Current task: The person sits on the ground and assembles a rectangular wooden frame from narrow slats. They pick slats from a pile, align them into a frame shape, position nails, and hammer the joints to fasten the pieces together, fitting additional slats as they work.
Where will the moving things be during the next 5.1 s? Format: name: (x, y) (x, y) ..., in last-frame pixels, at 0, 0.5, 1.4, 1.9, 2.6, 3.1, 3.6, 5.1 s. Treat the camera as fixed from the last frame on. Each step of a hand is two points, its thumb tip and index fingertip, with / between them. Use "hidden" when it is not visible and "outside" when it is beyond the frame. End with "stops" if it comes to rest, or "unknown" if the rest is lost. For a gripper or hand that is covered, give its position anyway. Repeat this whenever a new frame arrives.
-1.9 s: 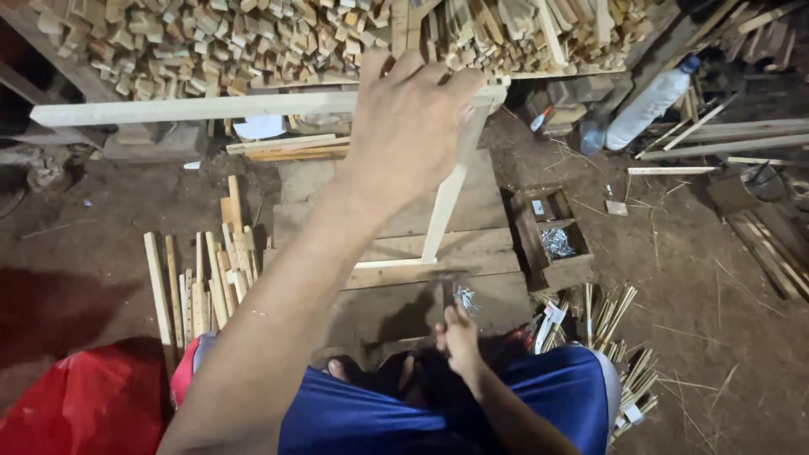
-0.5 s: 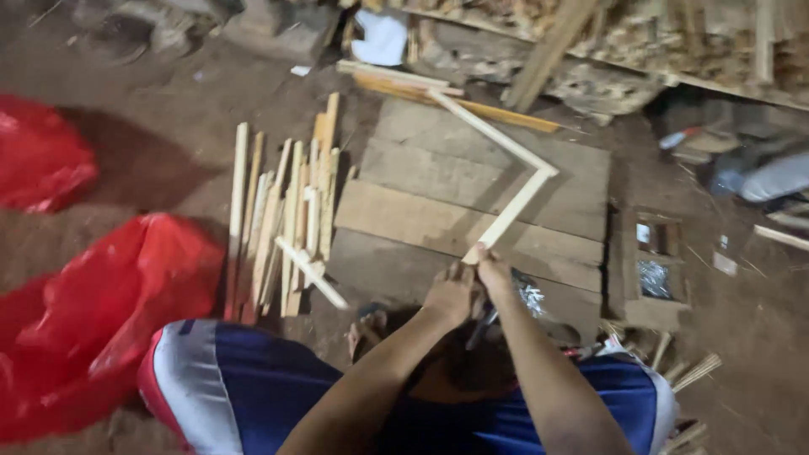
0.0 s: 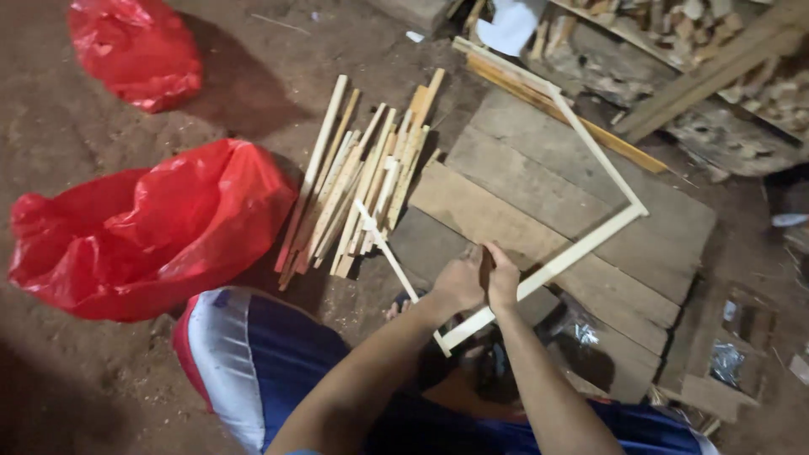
pale three-sided wooden frame: (546, 274) (546, 274) (559, 271) (556, 275) (576, 261) stops
orange-brown slat with holes: (420, 120) (420, 120) (420, 120) (420, 120) (420, 120) (420, 120) (416, 114) (648, 196)
left hand: (489, 279)/(477, 250) (453, 273)/(457, 268) (483, 326)/(473, 331) (487, 340)/(475, 328) (395, 211)/(385, 203) (405, 154)/(399, 150) (417, 145)/(407, 132) (499, 249)/(500, 250)
right hand: (483, 256)/(480, 243) (460, 247)/(460, 245) (513, 289)/(529, 295) (514, 285)/(546, 290) (404, 214)/(407, 200) (410, 127)/(417, 122) (411, 101)/(427, 109) (571, 212)/(578, 210)

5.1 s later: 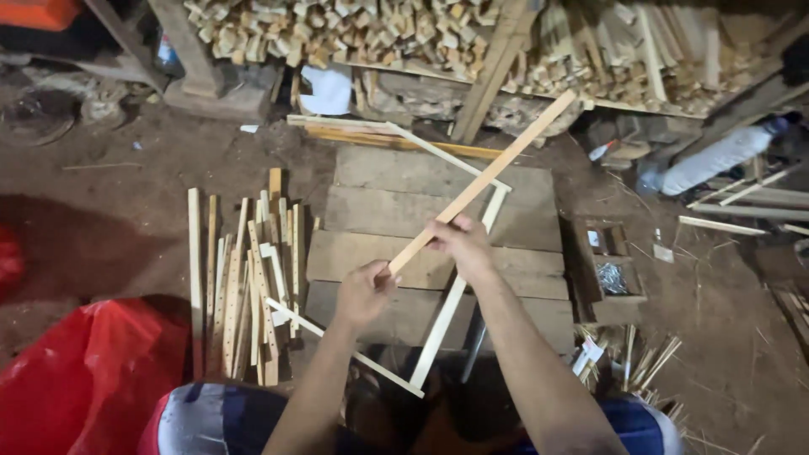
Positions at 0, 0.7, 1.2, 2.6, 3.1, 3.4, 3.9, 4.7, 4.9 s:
pale three-sided wooden frame: (454, 294) (454, 294) (454, 294) (429, 287) (408, 289) (368, 264) (375, 251) (388, 263) (387, 260)
orange-brown slat with holes: (480, 185) (493, 207) (476, 219) (457, 281) (457, 271) (447, 239) (408, 191) (395, 224) (397, 215)
left hand: (392, 281)/(393, 281) (413, 309)/(406, 301) (426, 323)/(412, 314) (379, 334)/(386, 354) (338, 319)/(341, 330) (326, 241)/(332, 233) (367, 182)/(355, 145) (344, 178)/(383, 164) (398, 177)/(384, 170)
right hand: (431, 223)/(439, 218) (480, 224)/(482, 212) (457, 240)/(466, 236) (463, 261)/(468, 276) (474, 251)/(474, 266) (476, 223)/(475, 237) (454, 223)/(446, 227) (431, 238)/(420, 247) (435, 234)/(422, 253)

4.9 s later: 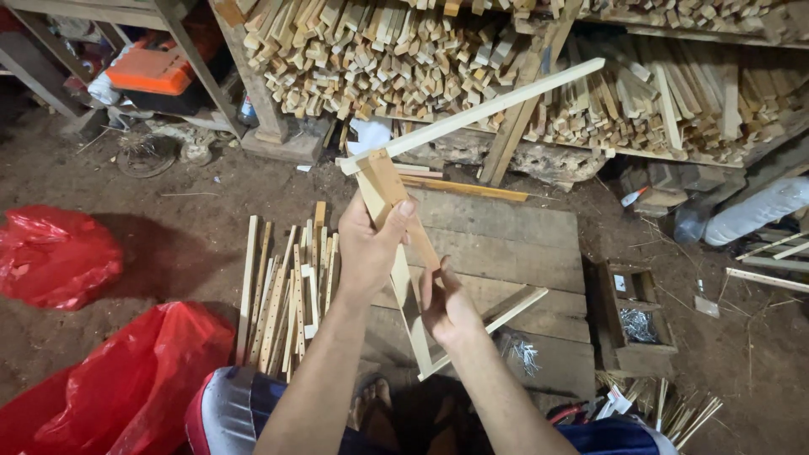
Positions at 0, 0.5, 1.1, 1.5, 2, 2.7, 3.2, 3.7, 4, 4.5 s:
pale three-sided wooden frame: (399, 272) (405, 265) (404, 278) (408, 281) (408, 279) (410, 280) (413, 271) (418, 252) (424, 264) (418, 253)
orange-brown slat with holes: (417, 240) (443, 240) (432, 255) (435, 258) (432, 264) (434, 265) (435, 260) (436, 242) (443, 256) (437, 241)
left hand: (409, 203)/(399, 198) (366, 163)/(397, 185) (355, 166)/(390, 177) (367, 165)/(399, 178) (364, 158)/(399, 175) (365, 137)/(397, 156) (373, 127)/(395, 124) (373, 137)/(396, 141) (377, 136)/(390, 136) (369, 121)/(399, 130)
right hand: (450, 258)/(439, 275) (452, 257)/(432, 273) (444, 253)/(424, 266) (445, 256)/(427, 269) (443, 262)/(424, 272) (443, 252)/(427, 268) (439, 238)/(426, 247) (441, 221)/(430, 228) (441, 214)/(430, 225) (438, 202)/(427, 215)

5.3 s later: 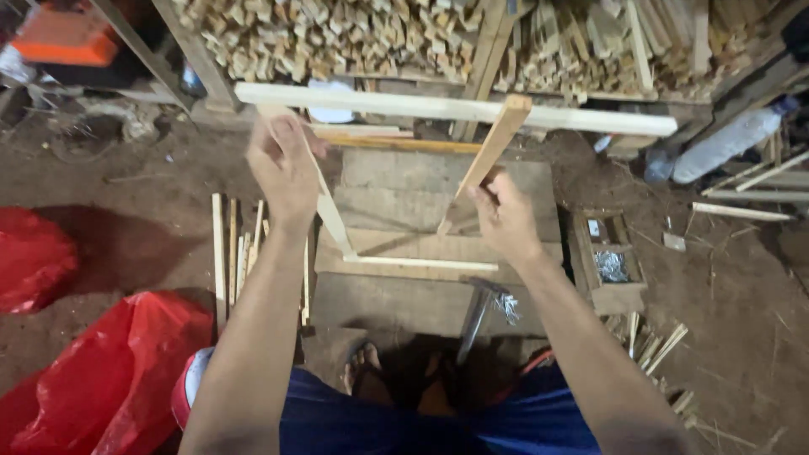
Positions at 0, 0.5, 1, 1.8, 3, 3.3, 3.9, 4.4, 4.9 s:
pale three-sided wooden frame: (324, 205) (281, 202) (271, 159) (256, 163) (254, 180) (264, 181) (265, 173) (256, 175) (263, 181)
orange-brown slat with holes: (483, 164) (502, 190) (524, 201) (521, 195) (519, 198) (529, 200) (530, 193) (526, 194) (531, 205)
left hand: (277, 118)/(304, 131) (218, 58)/(178, 43) (471, 92)/(460, 81) (459, 106)/(464, 79) (564, 140)/(558, 124) (557, 130)/(554, 126) (548, 131)/(556, 120) (558, 131)/(567, 121) (572, 131)/(581, 132)
right hand: (473, 188)/(475, 182) (493, 215)/(497, 207) (512, 223)/(510, 210) (511, 219)/(513, 208) (509, 213)/(510, 214) (514, 229)/(514, 230) (508, 314)/(508, 315) (516, 300)/(519, 304) (587, 152)/(597, 135)

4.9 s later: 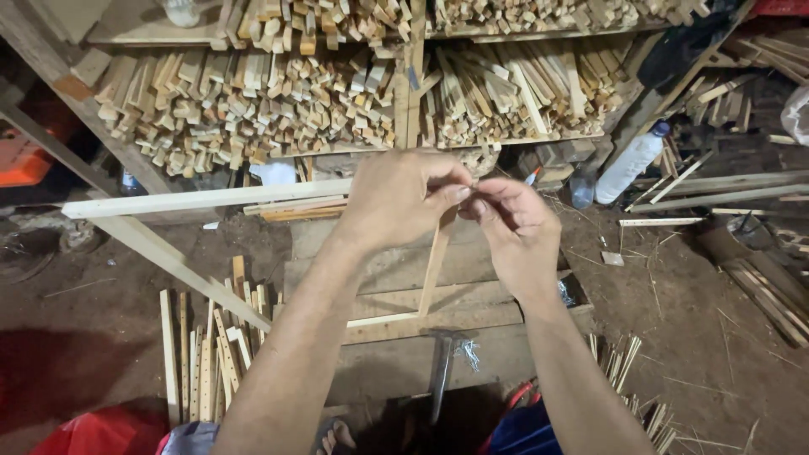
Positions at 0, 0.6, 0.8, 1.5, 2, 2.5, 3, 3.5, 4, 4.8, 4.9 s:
dark-handled hammer: (441, 369) (441, 369) (441, 360) (540, 146) (540, 141) (536, 145) (513, 164) (514, 162) (538, 172) (430, 382) (425, 370)
small steel nail: (471, 188) (459, 162) (461, 160) (462, 163) (462, 164) hidden hidden hidden hidden hidden hidden
left hand: (455, 190)/(463, 190) (450, 157)/(450, 168) (450, 156)/(449, 168) (446, 162)/(450, 169) (443, 166)/(445, 175) (440, 183)/(444, 168) (430, 191)/(430, 199) (421, 197)/(428, 195) (430, 179)/(438, 173) (432, 171)/(434, 169) (434, 169)/(434, 166)
right hand: (478, 203)/(482, 189) (433, 375)/(453, 372) (436, 381)/(448, 375) (582, 227)/(567, 144) (581, 214)/(566, 132) (577, 213)/(558, 129) (564, 222)/(540, 150) (559, 219)/(545, 148) (555, 224)/(559, 171) (432, 376)/(445, 375) (452, 358)/(467, 355)

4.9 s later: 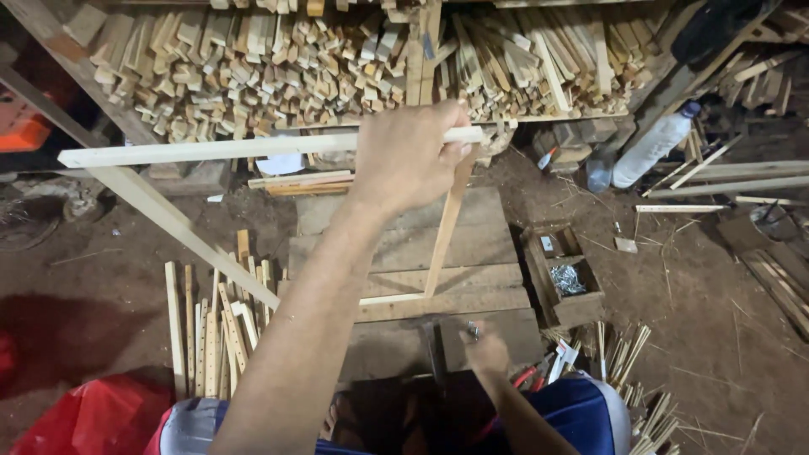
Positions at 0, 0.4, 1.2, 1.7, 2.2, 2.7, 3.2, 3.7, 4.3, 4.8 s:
pale three-sided wooden frame: (187, 238) (186, 237) (186, 237) (185, 235) (177, 231) (178, 247) (178, 251) (178, 251) (180, 253) (173, 250)
orange-brown slat with holes: (447, 224) (447, 224) (447, 226) (448, 225) (447, 221) (442, 234) stops
dark-handled hammer: (435, 354) (435, 354) (435, 354) (435, 354) (432, 343) (452, 313) (575, 157) (538, 129) (547, 119) (577, 67)
small steel nail: hidden hidden (510, 185) (482, 144) (472, 123) (469, 137) (467, 139) (472, 142) hidden hidden
left hand: (452, 142)/(452, 139) (463, 143)/(453, 144) (465, 148)/(473, 128) (468, 146)/(475, 144) (458, 122)/(464, 130) (459, 138)/(463, 142) (463, 144)/(457, 146) (460, 145)/(456, 158) (460, 141)/(459, 158) (454, 156)/(451, 118)
right hand: (458, 336)/(473, 333) (482, 335)/(481, 328) (497, 197)/(509, 178) (484, 156)/(480, 155) (429, 364)/(446, 345) (455, 343)/(452, 345) (589, 232)/(601, 131) (587, 187)/(560, 99) (594, 187)/(572, 99) (602, 179)/(598, 76)

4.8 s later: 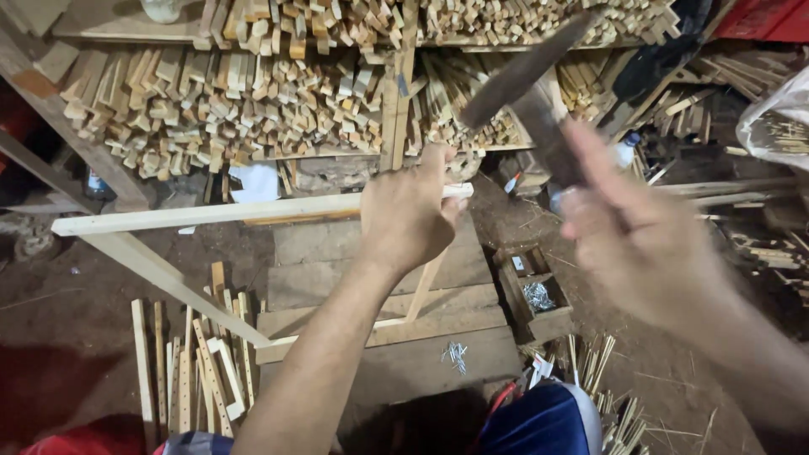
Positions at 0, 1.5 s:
dark-handled hammer: (547, 133) (533, 189)
left hand: (439, 192)/(435, 159) (444, 193)/(434, 182)
right hand: (570, 213)/(560, 130) (547, 242)/(546, 182)

